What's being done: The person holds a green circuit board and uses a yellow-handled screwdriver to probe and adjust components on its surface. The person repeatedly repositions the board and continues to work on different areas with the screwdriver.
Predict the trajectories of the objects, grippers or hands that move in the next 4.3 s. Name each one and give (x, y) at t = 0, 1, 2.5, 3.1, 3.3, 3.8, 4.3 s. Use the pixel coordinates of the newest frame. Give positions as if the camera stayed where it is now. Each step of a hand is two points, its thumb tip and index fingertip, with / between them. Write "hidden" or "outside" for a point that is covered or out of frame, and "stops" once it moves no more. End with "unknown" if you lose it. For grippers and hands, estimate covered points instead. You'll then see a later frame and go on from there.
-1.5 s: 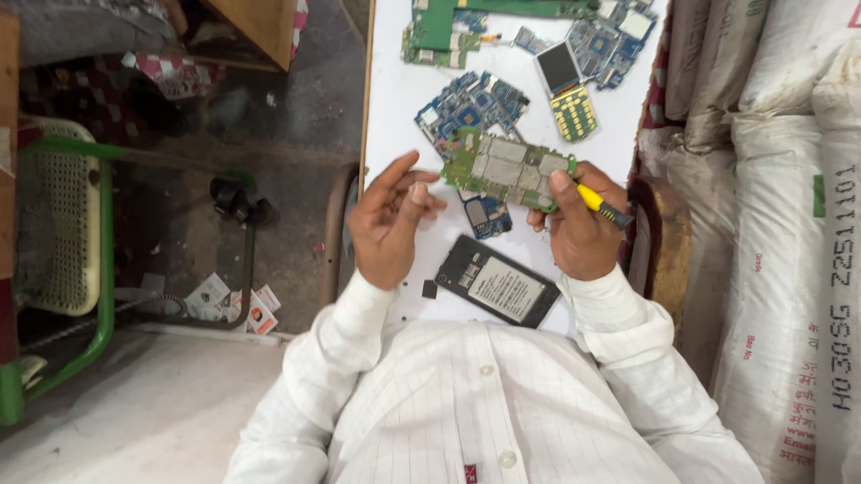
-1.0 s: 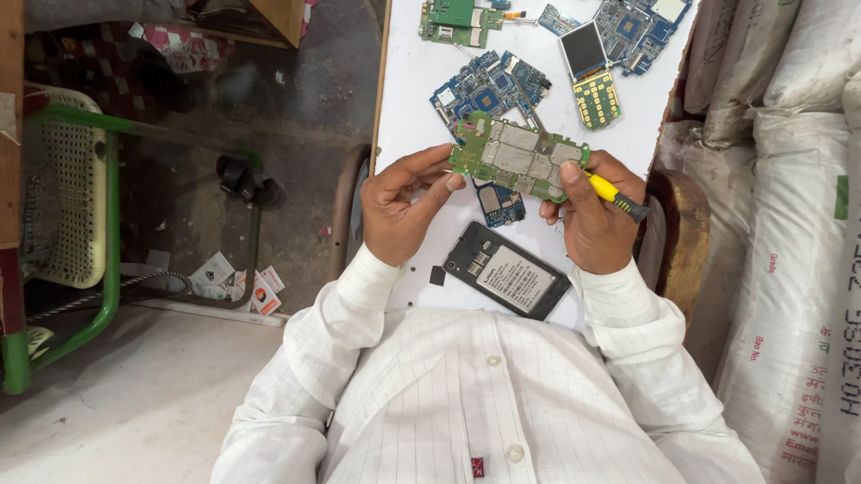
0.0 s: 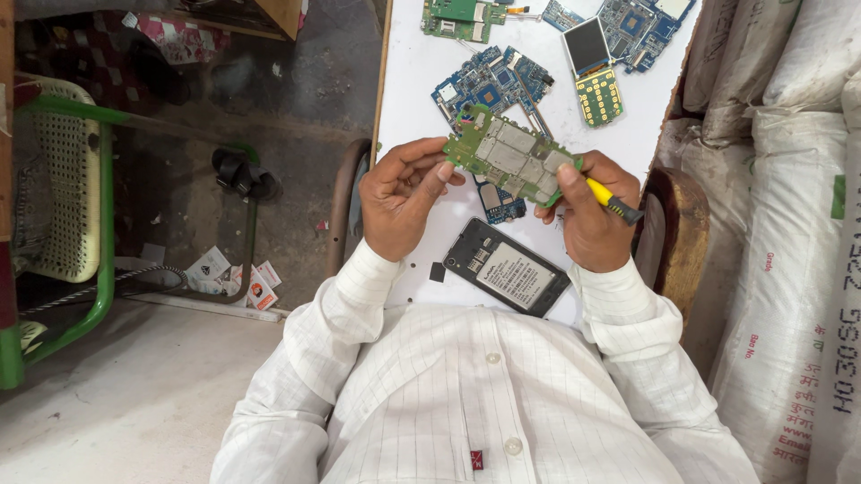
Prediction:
green circuit board with metal shields: (513, 156) (502, 161) (505, 166) (502, 165) (495, 163) (479, 163) (476, 166)
yellow-handled screwdriver: (597, 190) (580, 197) (587, 201) (583, 201) (557, 213) (537, 211) (542, 197)
left hand: (446, 172)/(443, 142) (461, 183)/(443, 147) (459, 184)/(447, 157) (451, 179)/(442, 155) (460, 181)/(440, 131) (454, 183)/(445, 135) (449, 184)/(446, 143)
right hand: (568, 170)/(556, 184) (550, 177)/(542, 204) (558, 177)/(549, 204) (548, 182)/(540, 204) (521, 200)/(528, 215) (503, 207)/(517, 196) (511, 202)/(518, 164)

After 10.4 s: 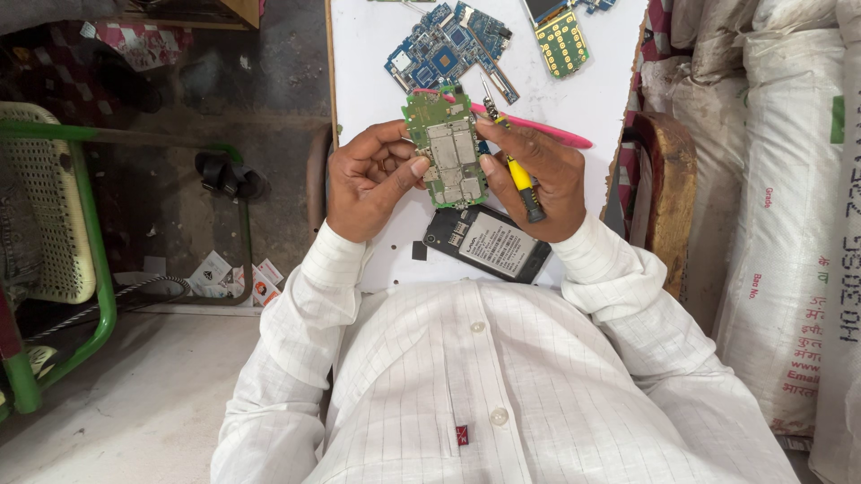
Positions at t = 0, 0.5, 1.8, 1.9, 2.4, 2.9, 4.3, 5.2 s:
green circuit board with metal shields: (445, 148) (447, 149) (447, 133) (447, 133) (445, 130) (447, 131) (449, 116) (455, 110)
yellow-handled screwdriver: (513, 160) (511, 162) (511, 157) (511, 157) (506, 152) (508, 156) (529, 161) (541, 155)
left hand: (420, 163)/(417, 124) (422, 164)/(421, 127) (419, 149)/(411, 112) (418, 148)/(410, 111) (418, 146)/(404, 96) (417, 146)/(404, 90) (423, 149)/(386, 71) (468, 192)/(383, 67)
right hand: (487, 160)/(484, 123) (489, 162)/(483, 125) (471, 193)/(480, 132) (469, 198)/(479, 130) (462, 213)/(477, 118) (462, 214)/(477, 121) (498, 159)/(503, 165) (513, 148)/(513, 159)

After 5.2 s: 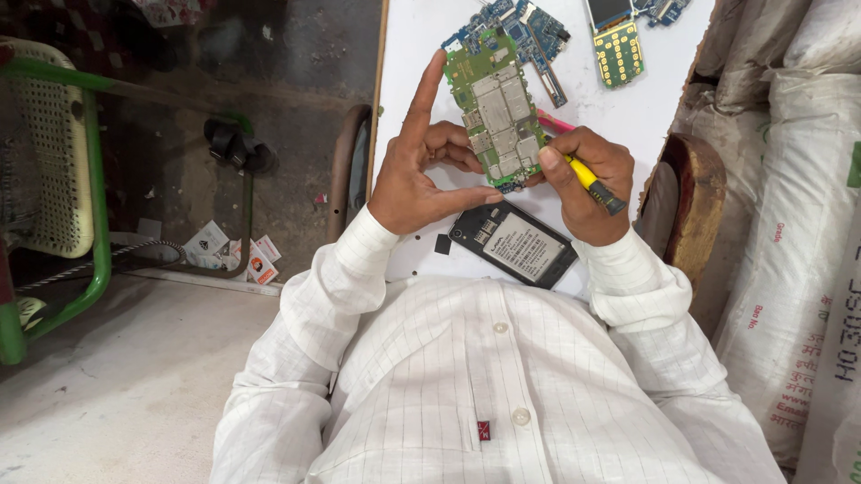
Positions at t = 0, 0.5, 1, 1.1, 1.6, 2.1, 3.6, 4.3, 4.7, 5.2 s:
left hand: (497, 193)/(432, 56) (495, 192)/(429, 62) (494, 191)/(429, 62) (493, 191)/(428, 62) (494, 190)/(427, 66) (499, 195)/(429, 66) (489, 199)/(413, 71) (488, 194)/(411, 66) (491, 196)/(412, 72) (498, 202)/(429, 68)
right hand: (548, 153)/(544, 164) (547, 156)/(543, 164) (547, 157)/(543, 161) (547, 156)/(543, 160) (548, 156)/(543, 162) (543, 157)/(539, 163) (555, 167)/(539, 172) (557, 169)/(540, 172) (553, 167)/(541, 166) (549, 166)/(547, 164)

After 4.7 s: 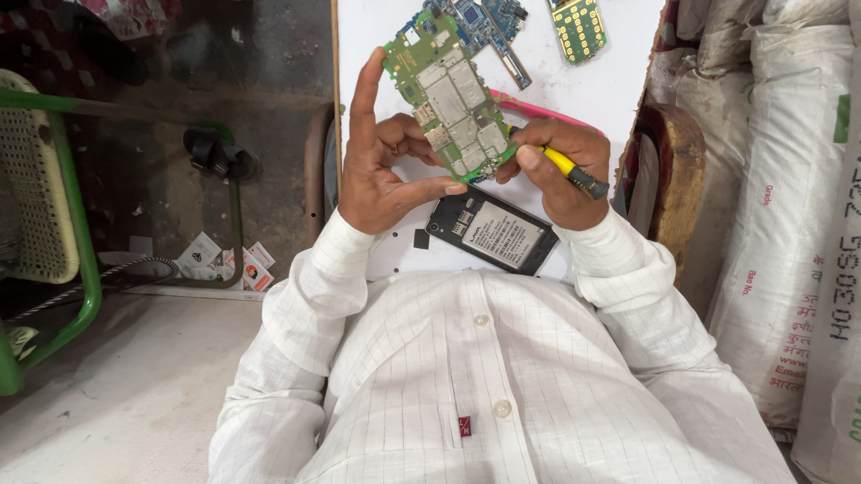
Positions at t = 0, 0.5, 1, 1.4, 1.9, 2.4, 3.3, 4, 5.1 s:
green circuit board with metal shields: (448, 98) (459, 97) (461, 98) (458, 101) (460, 101) (461, 99) (457, 107) (479, 118) (492, 128)
yellow-handled screwdriver: (553, 156) (552, 150) (555, 148) (554, 147) (557, 143) (557, 143) (551, 130) (614, 130) (569, 150)
left hand: (465, 185)/(371, 63) (473, 190)/(387, 57) (475, 189)/(388, 59) (472, 190)/(386, 67) (469, 186)/(385, 72) (451, 148)/(455, 136) (444, 139)/(449, 151) (454, 142)/(452, 162) (477, 168)/(466, 166)
right hand: (525, 151)/(514, 150) (521, 150)/(521, 147) (524, 146)/(524, 144) (523, 143)/(521, 146) (528, 137)/(525, 142) (529, 137)/(525, 140) (518, 136)/(520, 116) (612, 131)/(584, 93) (545, 137)/(544, 120)

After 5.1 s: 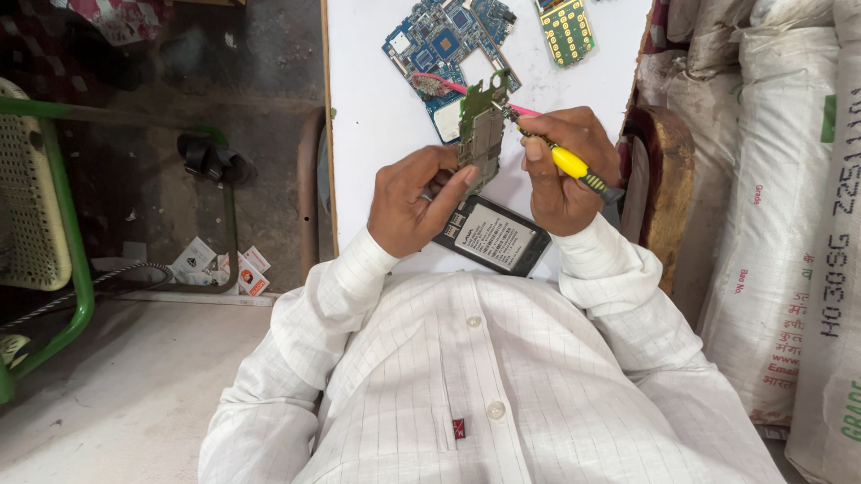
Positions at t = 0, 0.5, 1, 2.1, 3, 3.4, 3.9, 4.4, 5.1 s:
green circuit board with metal shields: (482, 132) (489, 141) (482, 134) (451, 124) (447, 127) (445, 120) (439, 117) (450, 123) (460, 129)
yellow-handled screwdriver: (557, 152) (566, 135) (538, 150) (568, 152) (531, 159) (533, 170) (521, 174) (527, 166) (553, 149)
left hand: (468, 172)/(457, 170) (467, 175)/(457, 147) (462, 165)/(449, 127) (439, 141)/(437, 119) (435, 144)/(428, 121) (436, 139)/(420, 117) (431, 138)/(418, 115) (438, 142)/(426, 120) (449, 149)/(438, 128)
right hand: (533, 139)/(532, 122) (548, 144)/(559, 117) (513, 143)/(526, 128) (560, 159)/(562, 135) (512, 159)/(524, 145) (513, 162)/(528, 150) (509, 164)/(506, 152) (512, 161)/(514, 143) (544, 146)/(536, 134)

